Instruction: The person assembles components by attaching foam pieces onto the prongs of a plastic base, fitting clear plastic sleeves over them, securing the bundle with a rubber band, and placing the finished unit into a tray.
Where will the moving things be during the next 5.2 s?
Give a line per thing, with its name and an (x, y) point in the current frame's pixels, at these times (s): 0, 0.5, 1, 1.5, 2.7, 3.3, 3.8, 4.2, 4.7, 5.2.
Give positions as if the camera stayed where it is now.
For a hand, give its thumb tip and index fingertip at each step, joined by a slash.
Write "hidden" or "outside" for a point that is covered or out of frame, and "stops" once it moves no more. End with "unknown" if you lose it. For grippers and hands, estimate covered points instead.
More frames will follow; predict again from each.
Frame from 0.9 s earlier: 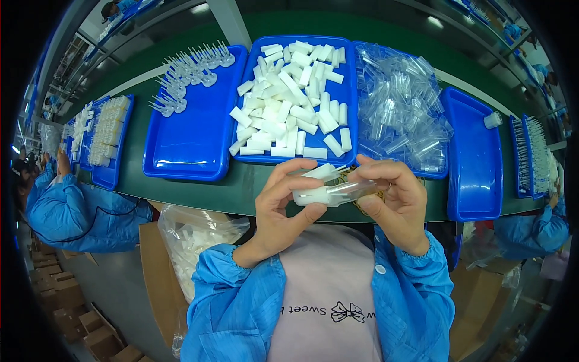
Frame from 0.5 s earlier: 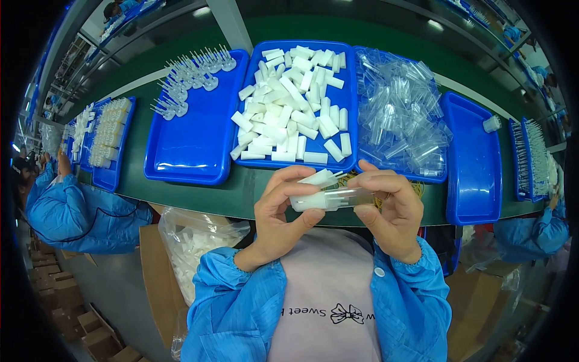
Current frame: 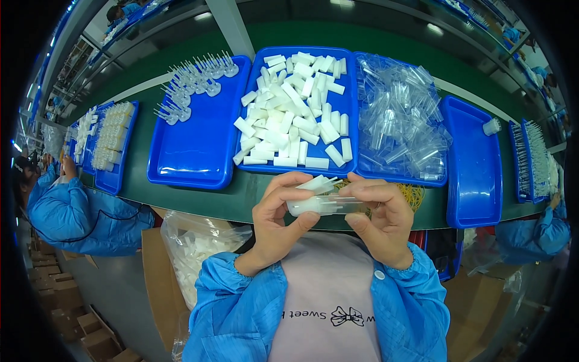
pronged plastic base with white foam pieces: (312, 195) (318, 198) (317, 194) (329, 196) (341, 194) (337, 193) (332, 190) (309, 182) (321, 191) (329, 206)
clear plastic sleeve: (342, 205) (347, 203) (343, 196) (363, 185) (352, 184) (346, 190) (338, 193) (318, 186) (330, 198) (338, 215)
clear plastic sleeve: hidden hidden hidden hidden hidden hidden hidden hidden (388, 151) (361, 188)
left hand: (317, 217)/(311, 195) (324, 220)/(322, 196) (323, 213)/(320, 190) (308, 195)/(316, 158) (332, 201)/(346, 184) (330, 197)/(346, 185) (321, 193)/(338, 179) (304, 193)/(300, 161) (310, 208)/(304, 174) (320, 224)/(320, 192)
right hand: (348, 217)/(355, 193) (355, 212)/(357, 188) (348, 207)/(350, 186) (371, 195)/(368, 167) (340, 220)/(354, 159) (342, 216)/(345, 166) (337, 213)/(331, 169) (368, 161)/(369, 148) (382, 157)/(378, 151) (362, 204)/(357, 167)

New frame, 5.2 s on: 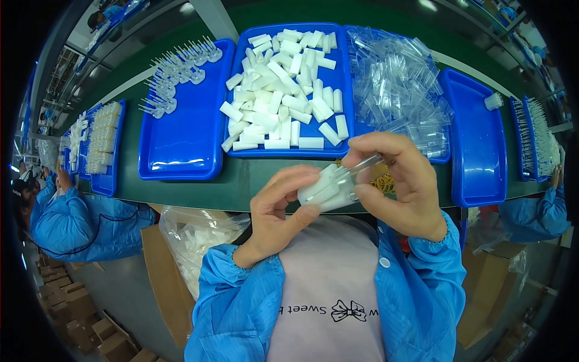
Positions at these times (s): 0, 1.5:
clear plastic sleeve: (359, 169) (358, 184)
left hand: (317, 210)/(315, 174) (319, 209)/(328, 187)
right hand: (361, 187)/(352, 146) (362, 195)/(363, 168)

